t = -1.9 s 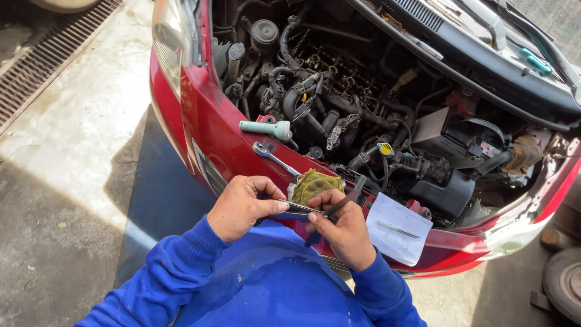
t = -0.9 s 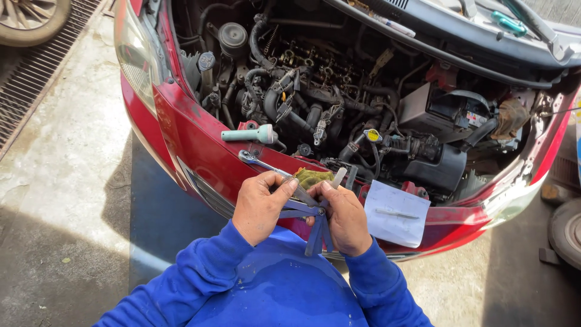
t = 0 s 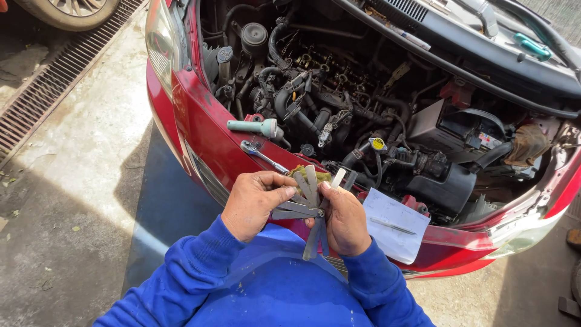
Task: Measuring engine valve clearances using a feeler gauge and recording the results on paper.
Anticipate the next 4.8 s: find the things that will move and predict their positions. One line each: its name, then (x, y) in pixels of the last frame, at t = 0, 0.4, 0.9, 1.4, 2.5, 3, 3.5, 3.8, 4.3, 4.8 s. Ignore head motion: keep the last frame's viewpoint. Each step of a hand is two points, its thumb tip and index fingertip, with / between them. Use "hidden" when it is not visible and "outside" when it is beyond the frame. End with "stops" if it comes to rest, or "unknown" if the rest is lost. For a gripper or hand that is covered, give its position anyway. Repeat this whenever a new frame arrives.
metal feeler gauge set: (316, 210) (306, 213) (293, 214) (289, 212) (282, 210) stops
left hand: (294, 190)/(297, 183) (285, 199)/(290, 184) (264, 196)/(262, 205) (259, 192)/(258, 200) (253, 190)/(253, 197) (252, 193)/(253, 198) (255, 188)/(256, 193) (256, 187)/(257, 191) (263, 190)/(256, 191) (263, 188)/(260, 186)
right hand: (322, 183)/(309, 193) (306, 181)/(295, 193) (292, 186)/(282, 201) (310, 178)/(281, 196) (303, 184)/(270, 197) (287, 200)/(273, 200) (282, 203)/(274, 207) (286, 202)/(274, 203) (289, 201)/(278, 201) (286, 200)/(279, 198)

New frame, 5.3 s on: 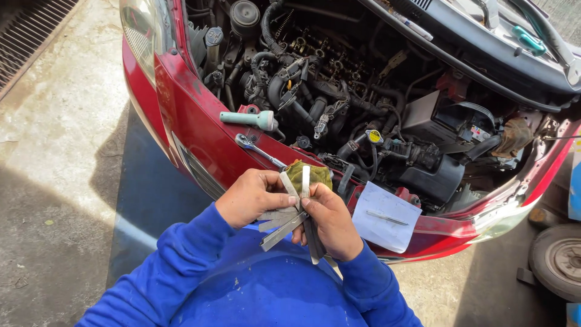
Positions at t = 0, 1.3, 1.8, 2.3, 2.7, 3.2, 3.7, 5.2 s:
metal feeler gauge set: (298, 216) (292, 226) (283, 212) (276, 215) (287, 223) (307, 226) (305, 222) (299, 236)
left hand: (297, 201)/(294, 196) (286, 182)/(287, 207) (254, 148)/(279, 166) (281, 223)/(294, 209) (292, 217)/(294, 248) (313, 221)/(311, 244) (312, 214)/(311, 237) (295, 235)/(295, 252)
right hand: (303, 200)/(301, 200) (299, 213)/(297, 209) (300, 207)/(305, 206) (300, 220)/(304, 222) (320, 241)/(318, 250) (338, 221)/(341, 200) (339, 209)/(335, 200) (325, 207)/(330, 195)

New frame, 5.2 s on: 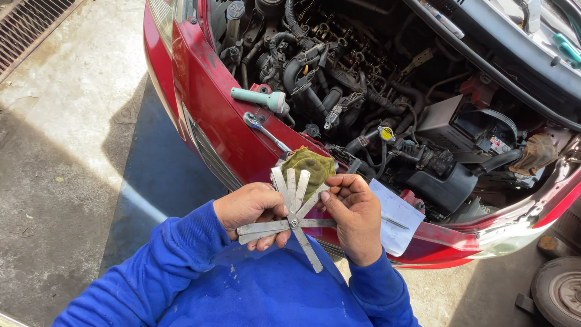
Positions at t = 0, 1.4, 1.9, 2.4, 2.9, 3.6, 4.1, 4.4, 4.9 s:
metal feeler gauge set: (291, 218) (290, 208) (286, 192) (290, 171) (289, 153) (343, 31) (336, 36) (333, 37) (333, 33)
left hand: (287, 215)/(284, 232) (286, 206)/(285, 221) (288, 174)/(295, 187) (283, 164)/(278, 159) (279, 147)/(281, 158) (219, 13)/outside (218, 14)/outside stops
right hand: (323, 193)/(329, 182) (323, 201)/(326, 180) (292, 213)/(302, 192) (313, 200)/(317, 179) (293, 159)/(294, 144) (344, 36)/(346, 23) (336, 37)/(337, 32) (333, 37)/(335, 35) (333, 33)/(332, 32)

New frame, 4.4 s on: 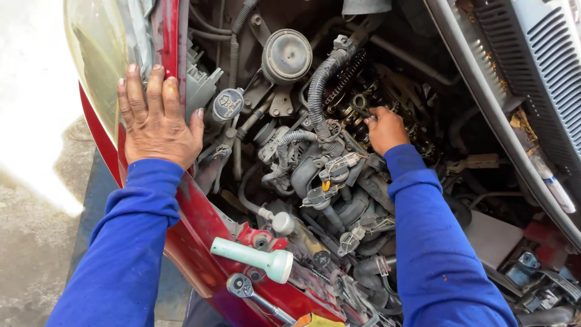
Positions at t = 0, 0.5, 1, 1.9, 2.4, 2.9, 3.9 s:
metal feeler gauge set: (369, 115) (370, 112) (382, 119) hidden hidden (356, 287) outside
left hand: (200, 112)/(172, 79) (198, 110)/(171, 79) (198, 112)/(171, 80) (198, 115)/(171, 79) (200, 116)/(173, 80) (200, 141)/(183, 115) outside
right hand: (369, 119)/(371, 111) (370, 114)/(369, 108) (378, 119)/(380, 111) (356, 93)/(362, 94) (356, 99)/(360, 104) (372, 294)/(361, 255) outside

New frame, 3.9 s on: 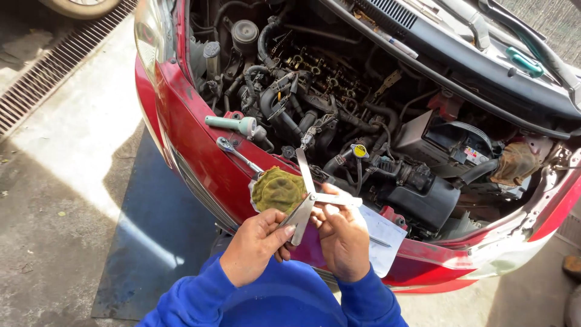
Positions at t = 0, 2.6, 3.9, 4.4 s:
metal feeler gauge set: (309, 200) (291, 256) (287, 247) (274, 236)
left hand: (292, 227)/(293, 231) (296, 262)/(293, 244) (283, 248)/(287, 237) (253, 224)/(262, 218)
right hand: (329, 208)/(326, 186) (299, 284)/(294, 244) (288, 261)/(289, 256) (290, 250)/(292, 231)

